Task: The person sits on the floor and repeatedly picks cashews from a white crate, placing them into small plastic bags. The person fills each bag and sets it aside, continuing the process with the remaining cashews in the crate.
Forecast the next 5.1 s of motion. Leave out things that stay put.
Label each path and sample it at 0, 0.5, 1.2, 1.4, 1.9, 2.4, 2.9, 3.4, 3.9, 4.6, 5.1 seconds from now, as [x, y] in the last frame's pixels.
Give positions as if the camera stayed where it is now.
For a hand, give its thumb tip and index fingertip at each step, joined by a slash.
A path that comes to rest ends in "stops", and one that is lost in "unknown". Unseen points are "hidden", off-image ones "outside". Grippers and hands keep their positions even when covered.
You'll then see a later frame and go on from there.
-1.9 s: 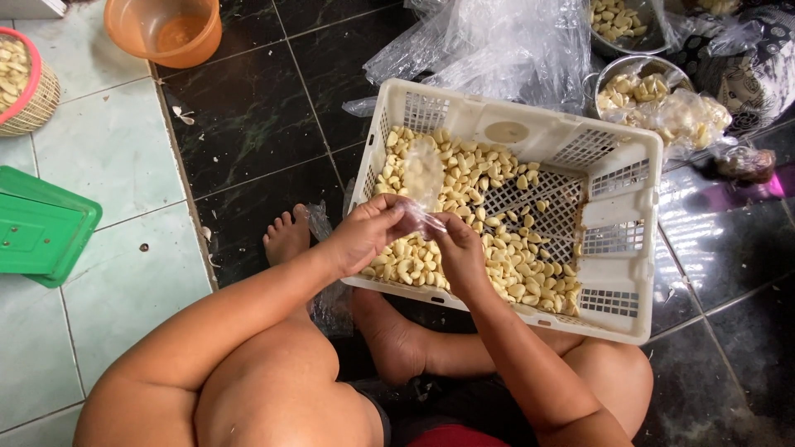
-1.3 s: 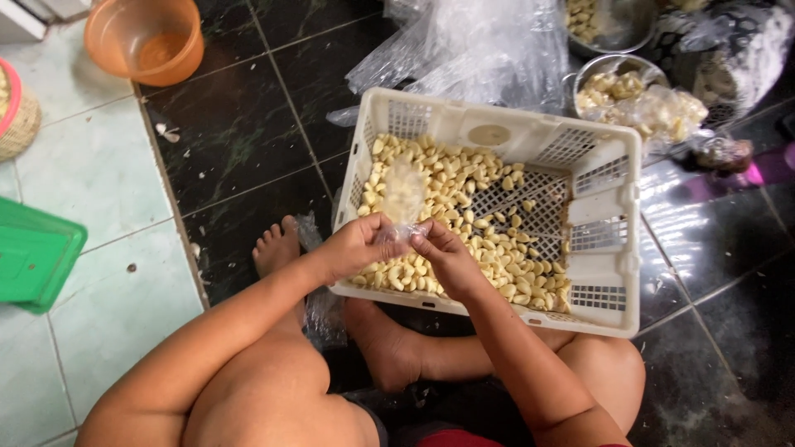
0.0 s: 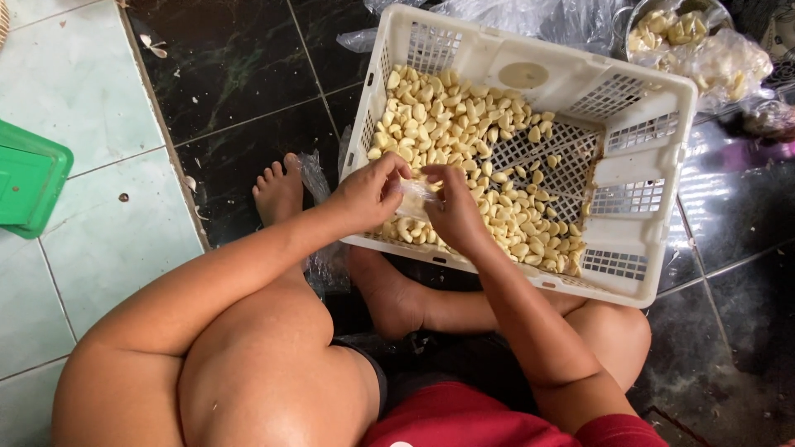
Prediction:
small clear plastic bag: [416, 199] [407, 195] [407, 178] [401, 180] [407, 182] [405, 186] [415, 181] stops
handful of cashews: hidden hidden [454, 160] [418, 174] [410, 179] hidden hidden hidden hidden hidden hidden
left hand: [397, 195]/[404, 179] [388, 190]/[406, 192] [402, 199]/[409, 167] [405, 200]/[406, 167] [403, 201]/[403, 163] [399, 205]/[409, 164] [395, 211]/[415, 170] [398, 208]/[414, 168] [396, 185]/[385, 155] [403, 183]/[392, 173] [402, 177]/[393, 172]
right hand: [421, 206]/[421, 170] [437, 129]/[467, 89] [441, 175]/[433, 160] [404, 187]/[403, 169] [402, 205]/[404, 167] [402, 196]/[405, 171] [404, 197]/[429, 168] [419, 189]/[432, 186] [450, 178]/[448, 148] [483, 204]/[496, 197] [450, 188]/[444, 168]

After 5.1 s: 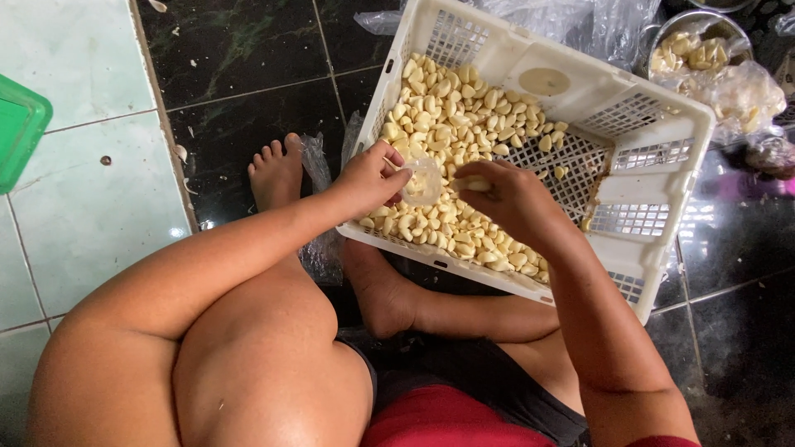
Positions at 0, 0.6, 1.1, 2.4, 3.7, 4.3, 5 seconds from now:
small clear plastic bag: [420, 181] [416, 181] [420, 180] [428, 187] [423, 176] [461, 146] [461, 145]
handful of cashews: [473, 184] [417, 174] hidden hidden hidden hidden hidden
left hand: [411, 174]/[401, 167] [405, 172]/[403, 167] [405, 177]/[406, 163] [414, 180]/[417, 162] [413, 165]/[419, 146] [419, 181]/[419, 190] [427, 199]/[433, 192]
right hand: [461, 192]/[457, 171] [433, 172]/[416, 153] [423, 180]/[438, 167] [453, 210]/[459, 196] [422, 196]/[429, 131] [538, 107]/[558, 82] [722, 78]/[735, 65]

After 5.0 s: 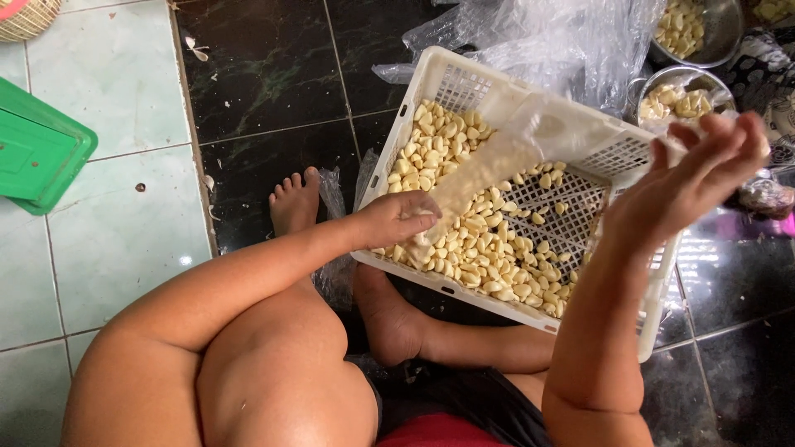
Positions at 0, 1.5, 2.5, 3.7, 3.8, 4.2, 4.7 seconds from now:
small clear plastic bag: [470, 180] [430, 244] [434, 220] [458, 196] [462, 201] [612, 142] [693, 108]
left hand: [438, 228]/[443, 222] [418, 280]/[467, 206] [443, 204]/[435, 113] [449, 223]/[500, 266] [453, 222]/[502, 263] [333, 172]/[321, 145] [332, 165]/[325, 127]
right hand: [696, 125]/[706, 115] [434, 225]/[423, 227] [445, 209]/[456, 198] [463, 195]/[481, 172] [473, 190]/[490, 169] [660, 116]/[691, 104] [629, 153]/[655, 135]

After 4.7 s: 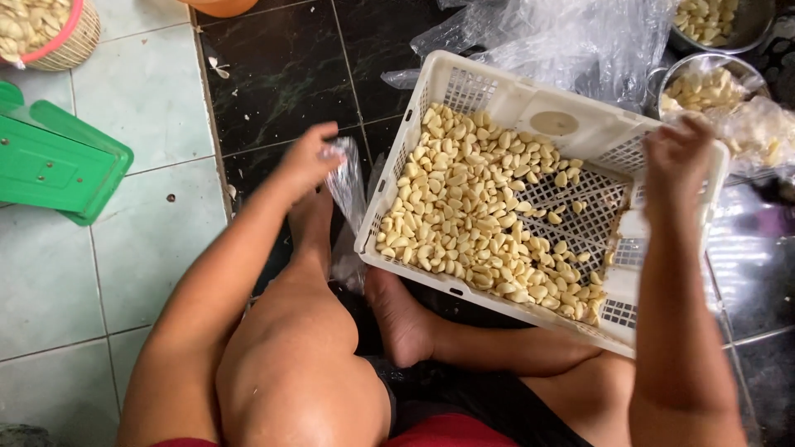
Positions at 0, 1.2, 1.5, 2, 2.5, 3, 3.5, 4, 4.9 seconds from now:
small clear plastic bag: [347, 180] [453, 191] [460, 185] [471, 156] [458, 200] [459, 194] [454, 211] [452, 204] [442, 218]
left hand: [345, 165]/[339, 129] [461, 222]/[440, 207] [431, 186]/[438, 198] [440, 190]/[442, 214] [441, 186]/[444, 201] [440, 188]/[444, 199] [456, 217]/[449, 220] [443, 232]/[431, 219] [431, 219]/[427, 208]
right hand: [650, 141]/[678, 120] [462, 214]/[464, 205] [478, 206]/[484, 202] [475, 217]/[488, 196] [472, 204]/[464, 217] [468, 211]/[464, 220] [472, 208]/[465, 213] [451, 220]/[454, 222] [447, 226]/[455, 214]

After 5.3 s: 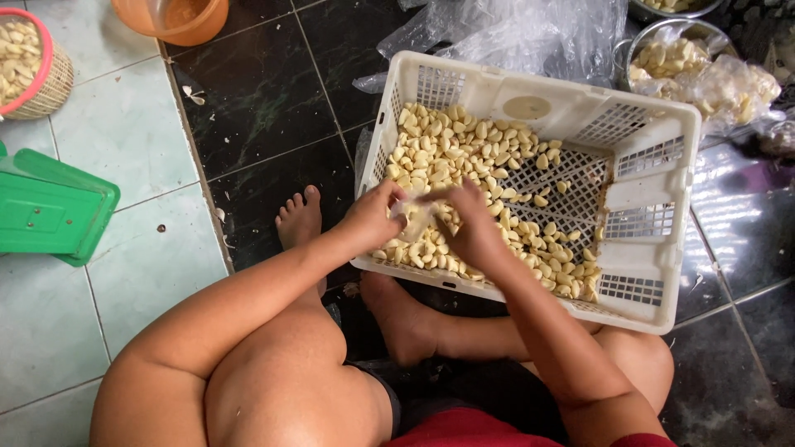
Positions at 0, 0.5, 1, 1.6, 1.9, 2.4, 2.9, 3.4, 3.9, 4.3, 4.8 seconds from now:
handful of cashews: hidden hidden [466, 186] [421, 211] [406, 217] [420, 214] hidden hidden hidden hidden hidden
handful of cashews: hidden hidden hidden hidden hidden hidden hidden hidden [458, 197] [420, 217] hidden
left hand: [407, 225]/[404, 202] [406, 207]/[401, 201] [408, 210]/[402, 200] [402, 204]/[405, 201] [399, 205]/[404, 201] [408, 211]/[409, 208] [404, 220]/[402, 195] [413, 217]/[406, 205] [418, 217]/[416, 216] [414, 228]/[410, 212] [423, 209]/[410, 207]
right hand: [431, 217]/[424, 196] [432, 207]/[426, 166] [461, 203]/[447, 178] [418, 227]/[405, 203] [421, 219]/[393, 206] [416, 227]/[424, 205] [458, 187]/[480, 166] [463, 225]/[461, 210] [448, 212]/[447, 195] [431, 226]/[416, 211] [424, 225]/[414, 203]

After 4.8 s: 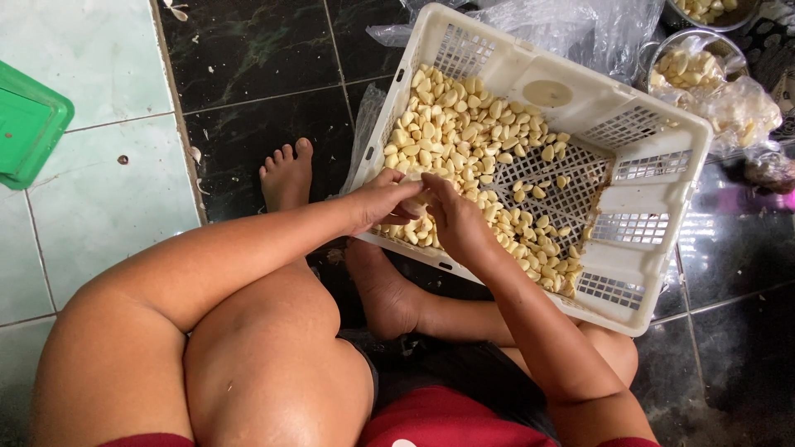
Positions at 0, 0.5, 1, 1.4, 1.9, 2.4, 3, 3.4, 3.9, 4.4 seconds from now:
small clear plastic bag: [416, 196] [413, 192] [431, 186] [458, 161] [492, 143] [429, 217] [491, 203] [465, 176] [442, 192] [458, 180]
left hand: [428, 184]/[410, 179] [426, 195]/[408, 177] [422, 180]/[422, 167] [444, 137]/[453, 133] [456, 108]/[464, 112] [431, 135]/[452, 167] [445, 204]/[456, 223] [439, 196]/[468, 118] [448, 166]/[431, 68] [465, 191]/[492, 141]
right hand: [428, 201]/[421, 176] [431, 200]/[441, 164] [441, 183]/[450, 182] [496, 160]/[492, 153] [489, 123]/[479, 131] [423, 155]/[418, 163] [460, 180]/[439, 181] [440, 172]/[435, 179] [457, 180]/[481, 147] [447, 172]/[471, 152]

